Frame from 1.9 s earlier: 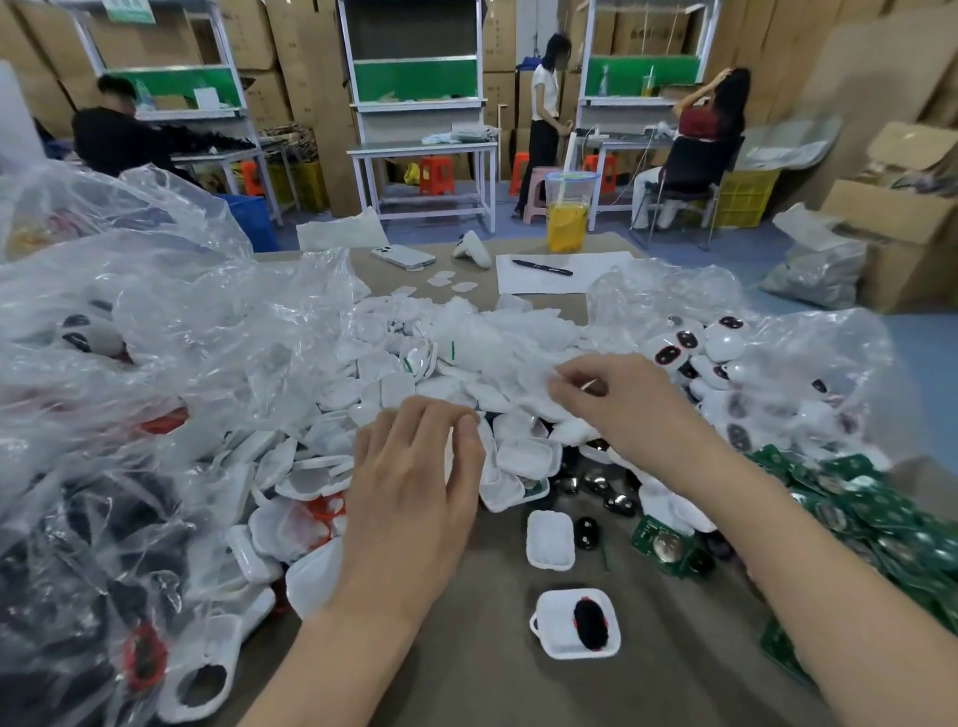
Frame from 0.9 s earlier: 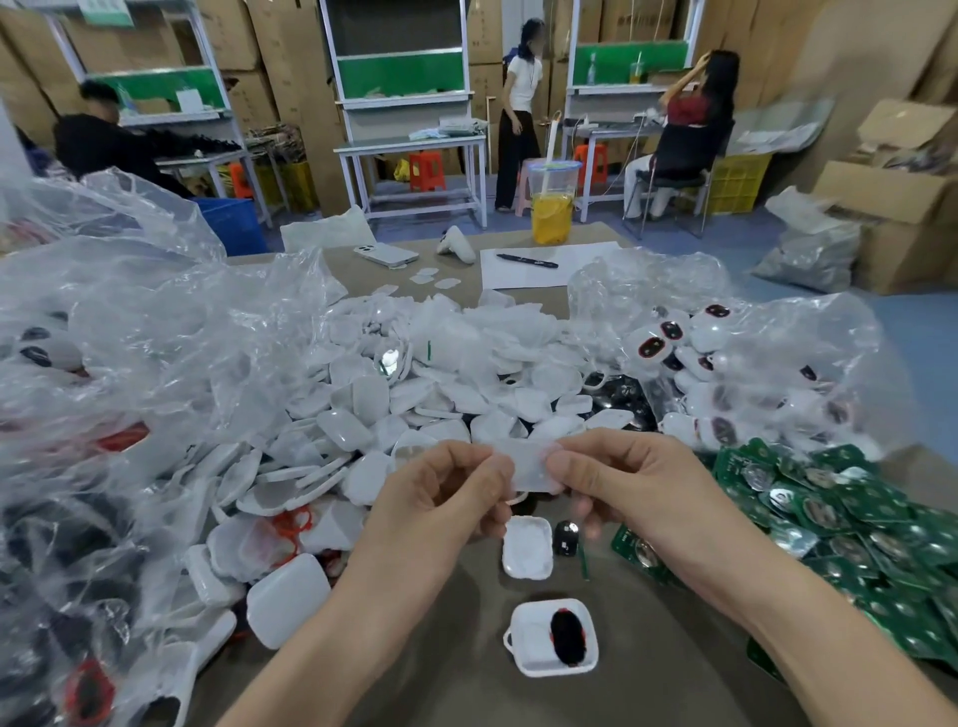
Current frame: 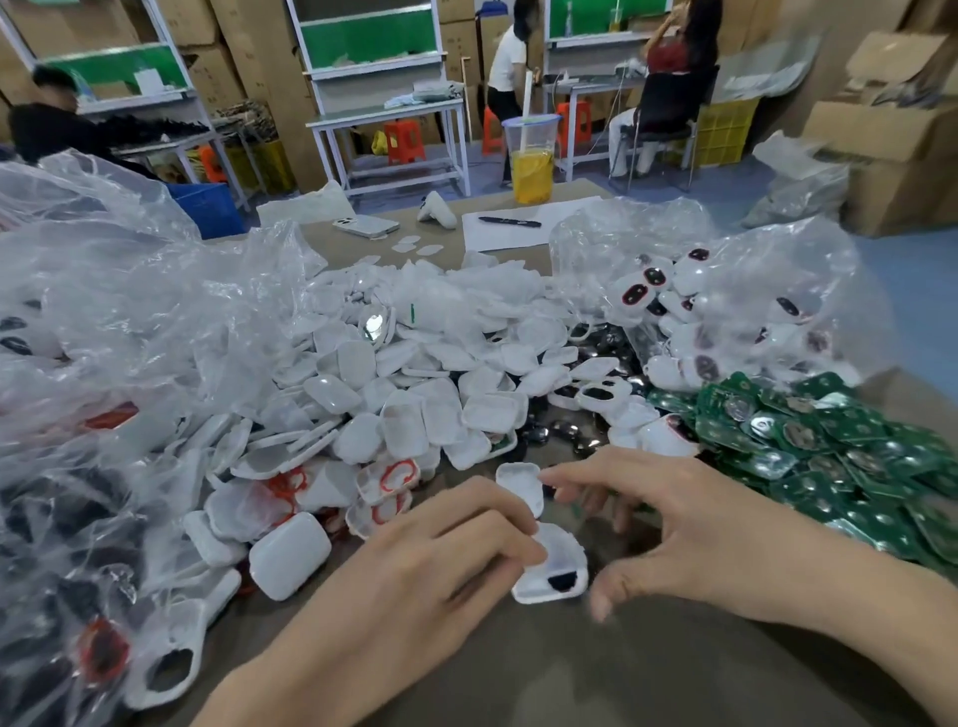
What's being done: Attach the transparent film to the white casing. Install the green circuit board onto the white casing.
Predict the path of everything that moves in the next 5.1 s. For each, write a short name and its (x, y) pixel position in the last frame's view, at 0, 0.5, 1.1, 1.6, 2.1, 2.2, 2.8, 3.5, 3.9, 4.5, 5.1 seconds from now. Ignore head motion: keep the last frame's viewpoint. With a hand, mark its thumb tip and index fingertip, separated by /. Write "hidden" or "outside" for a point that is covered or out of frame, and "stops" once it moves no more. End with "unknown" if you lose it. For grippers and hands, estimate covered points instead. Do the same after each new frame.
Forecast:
green circuit board with coin battery: hidden hidden hidden hidden hidden hidden (635, 484) (479, 443) (472, 399) (507, 420) (493, 435)
left hand: (529, 544)/(529, 556) (527, 566)/(538, 577) (512, 575)/(546, 596) (487, 550)/(520, 569) (482, 528)/(521, 542) (461, 515)/(508, 521) (424, 493)/(470, 495) (463, 456)/(488, 451) (464, 418)/(468, 413) (483, 413)/(478, 428) (466, 414)/(475, 448)
right hand: (581, 627)/(531, 480) (565, 590)/(522, 485) (567, 589)/(551, 548) (567, 593)/(559, 575) (567, 592)/(557, 571) (566, 594)/(554, 560) (630, 483)/(638, 434) (476, 453)/(474, 410) (476, 393)/(467, 403) (501, 414)/(475, 371) (483, 438)/(472, 411)

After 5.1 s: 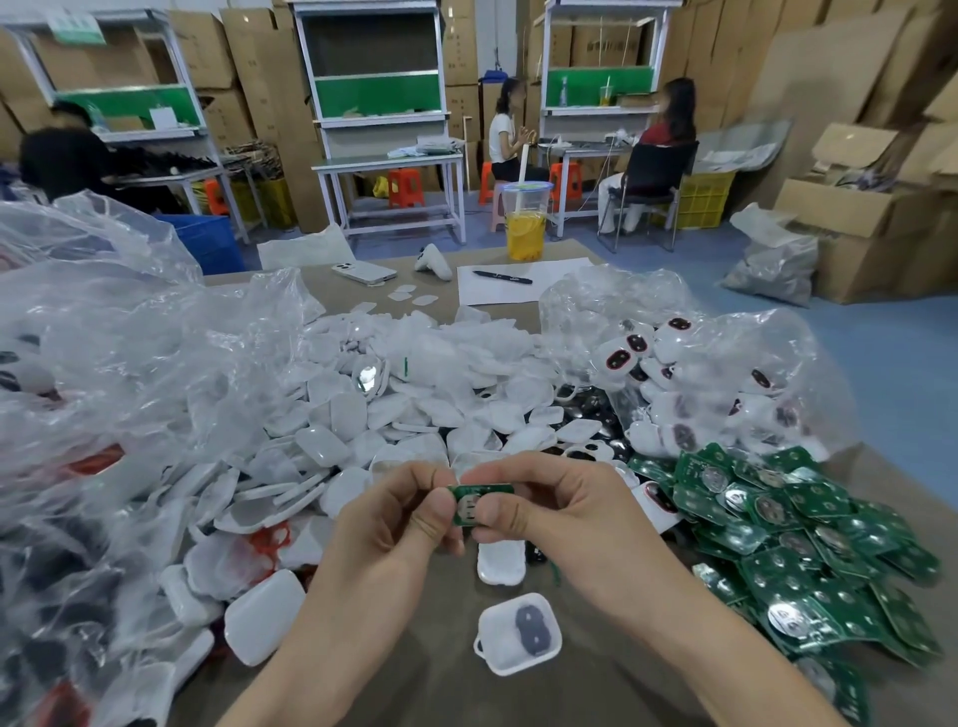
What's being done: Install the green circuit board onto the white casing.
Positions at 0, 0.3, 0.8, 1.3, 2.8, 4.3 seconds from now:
green circuit board with coin battery: (479, 505) (475, 511) (514, 461) (524, 445) (488, 470) (510, 614)
left hand: (453, 481)/(460, 514) (447, 497)/(462, 520) (444, 467)/(459, 495) (412, 364)/(418, 342) (471, 469)/(481, 440) (508, 647)/(508, 630)
right hand: (469, 507)/(459, 480) (464, 510)/(454, 487) (520, 457)/(501, 434) (537, 450)/(520, 413) (494, 495)/(490, 444) (554, 620)/(521, 534)

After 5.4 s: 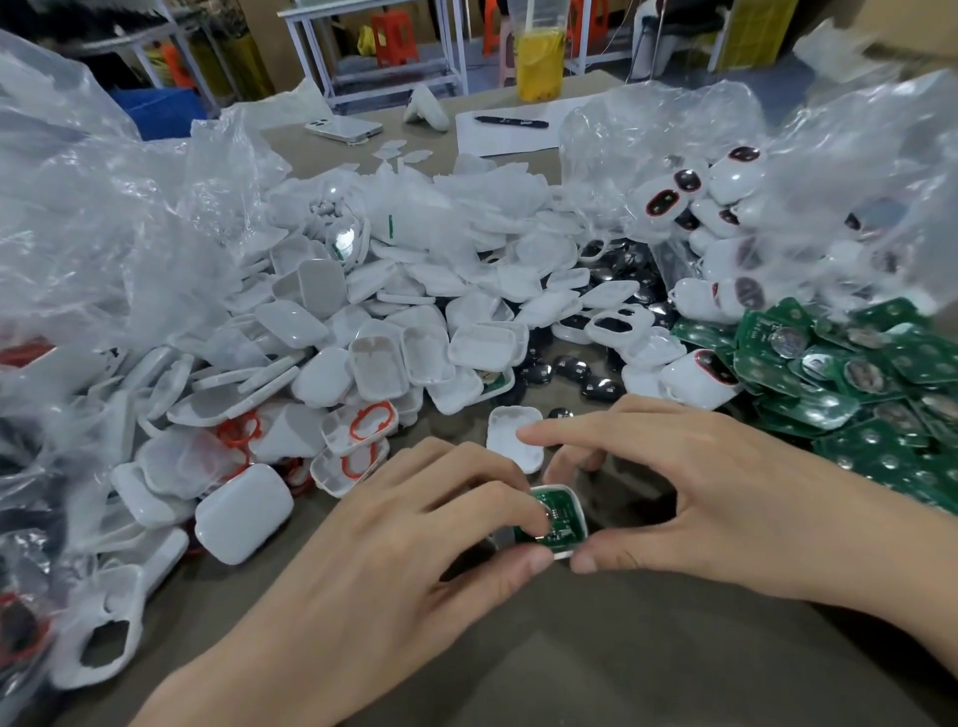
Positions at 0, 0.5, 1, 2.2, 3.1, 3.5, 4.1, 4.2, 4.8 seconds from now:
left hand: (547, 546)/(541, 530) (545, 543)/(538, 533) (546, 548)/(540, 527) (456, 537)/(516, 543) (459, 556)/(531, 544) (522, 568)/(536, 536) (457, 518)/(516, 504) (451, 509)/(515, 481) (461, 514)/(513, 505)
right hand: (572, 583)/(502, 430) (571, 582)/(506, 427) (585, 577)/(535, 491) (579, 567)/(541, 532) (579, 568)/(555, 539) (581, 558)/(563, 534) (584, 561)/(567, 539) (583, 559)/(562, 537) (579, 567)/(547, 540)

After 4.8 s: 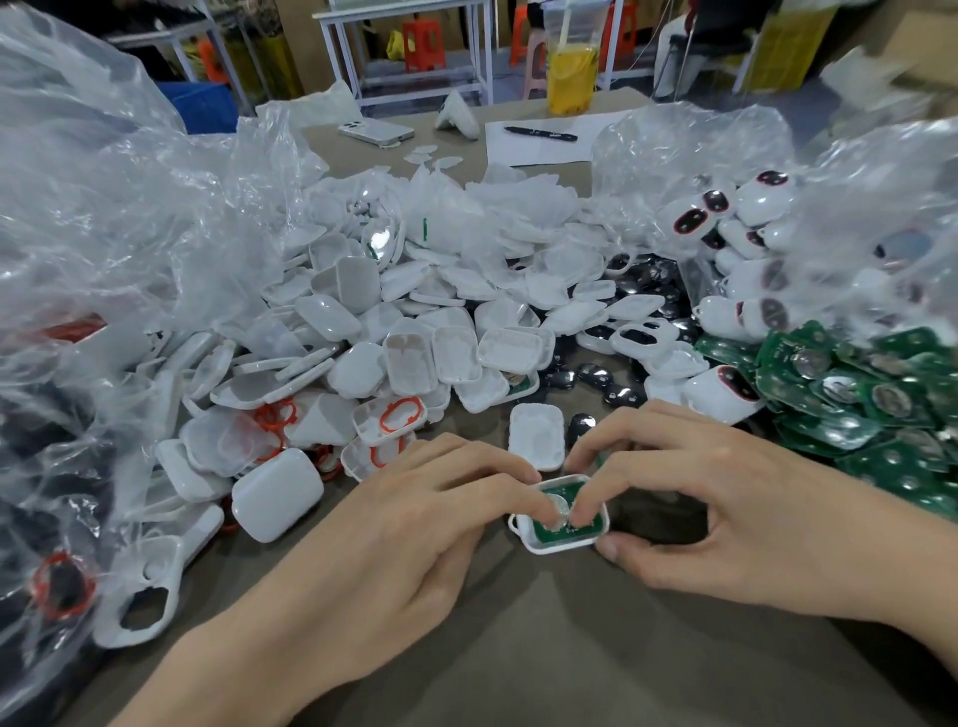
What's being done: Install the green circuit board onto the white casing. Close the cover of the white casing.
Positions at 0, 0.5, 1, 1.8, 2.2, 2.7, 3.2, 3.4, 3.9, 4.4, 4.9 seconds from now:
white rounded casing cover: hidden hidden hidden (514, 322) (484, 307) (507, 316) (514, 314) (517, 296) (516, 319) (507, 313) (516, 309)
left hand: (489, 507)/(536, 503) (389, 427)/(392, 420) (399, 418)/(391, 428) (489, 318)/(498, 298) (453, 302)/(467, 282) (486, 329)/(484, 307) (498, 297)/(491, 262) (496, 315)/(497, 260) (494, 317)/(493, 306) (496, 318)/(486, 277) (515, 326)/(509, 299)
right hand: (602, 564)/(571, 537) (632, 394)/(602, 362) (685, 391)/(655, 353) (513, 333)/(505, 316) (556, 307)/(543, 280) (527, 322)/(522, 294) (539, 303)/(544, 319) (547, 302)/(548, 318) (537, 328)/(535, 318) (529, 320)/(527, 300) (558, 296)/(533, 319)

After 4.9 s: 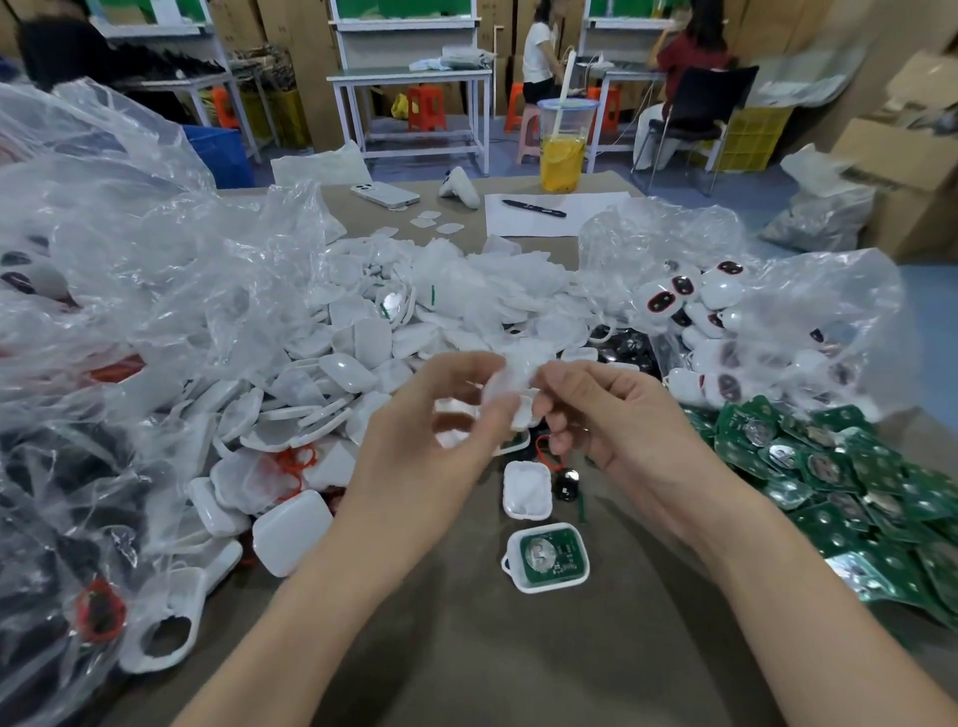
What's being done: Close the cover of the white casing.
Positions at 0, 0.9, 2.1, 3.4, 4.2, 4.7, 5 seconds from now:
white rounded casing cover: (513, 381) (513, 399) (479, 459) (508, 518) (536, 544) stops
left hand: (512, 394)/(508, 372) (502, 390)/(534, 391) (480, 487)/(475, 461) (518, 549)/(518, 513) (533, 575)/(543, 545) (537, 575)/(549, 560) (541, 569)/(556, 563)
right hand: (548, 372)/(527, 389) (544, 377)/(533, 382) (567, 480)/(557, 441) (568, 587)/(524, 467) (553, 588)/(515, 466) (559, 586)/(519, 493) (572, 567)/(529, 518)

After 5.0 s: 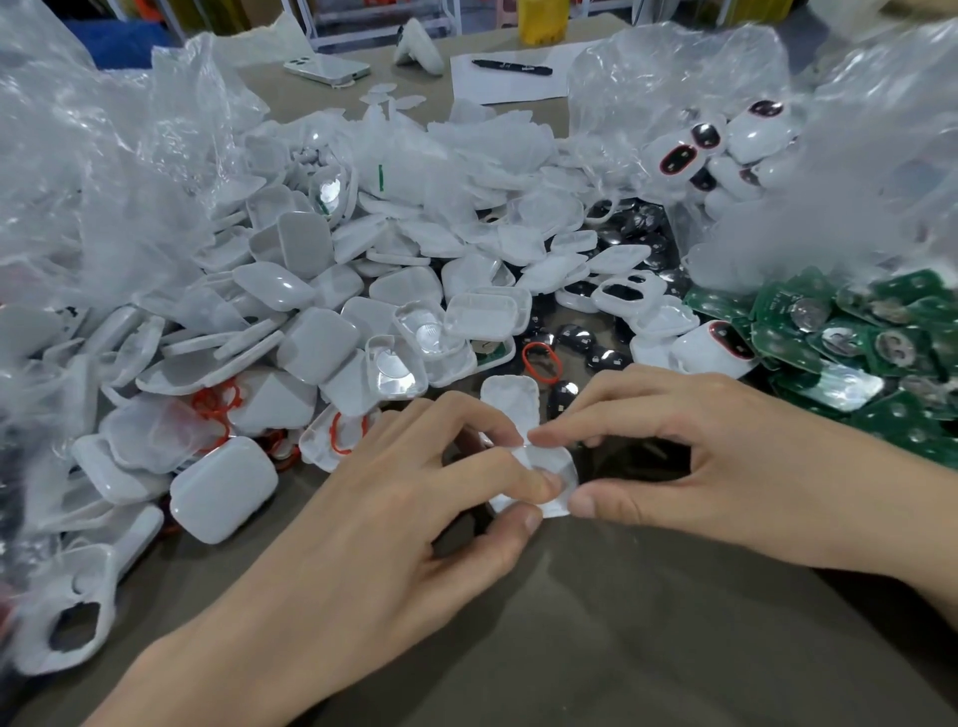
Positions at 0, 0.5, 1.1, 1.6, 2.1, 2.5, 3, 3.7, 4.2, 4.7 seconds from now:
white casing with loop and dark oval window: (536, 492) (534, 489) (532, 489) (535, 487) (537, 490) (534, 477) (457, 406) (459, 398) (457, 405) (453, 405)
white rounded casing cover: (533, 481) (532, 480) (532, 480) (535, 479) (538, 482) (534, 467) (455, 394) (457, 393) (454, 403) (451, 405)
left hand: (536, 513)/(556, 501) (544, 517)/(564, 502) (557, 529)/(566, 500) (544, 510)/(564, 497) (540, 509)/(551, 500) (509, 463)/(529, 402) (451, 383)/(466, 374) (456, 399)/(466, 375) (454, 402)/(459, 372) (448, 399)/(456, 380)
right hand: (575, 510)/(518, 448) (573, 507)/(518, 450) (565, 509)/(517, 454) (567, 508)/(514, 454) (570, 536)/(514, 428) (551, 525)/(524, 428) (464, 418)/(455, 327) (493, 396)/(474, 372) (487, 398)/(470, 377) (478, 405)/(465, 373)

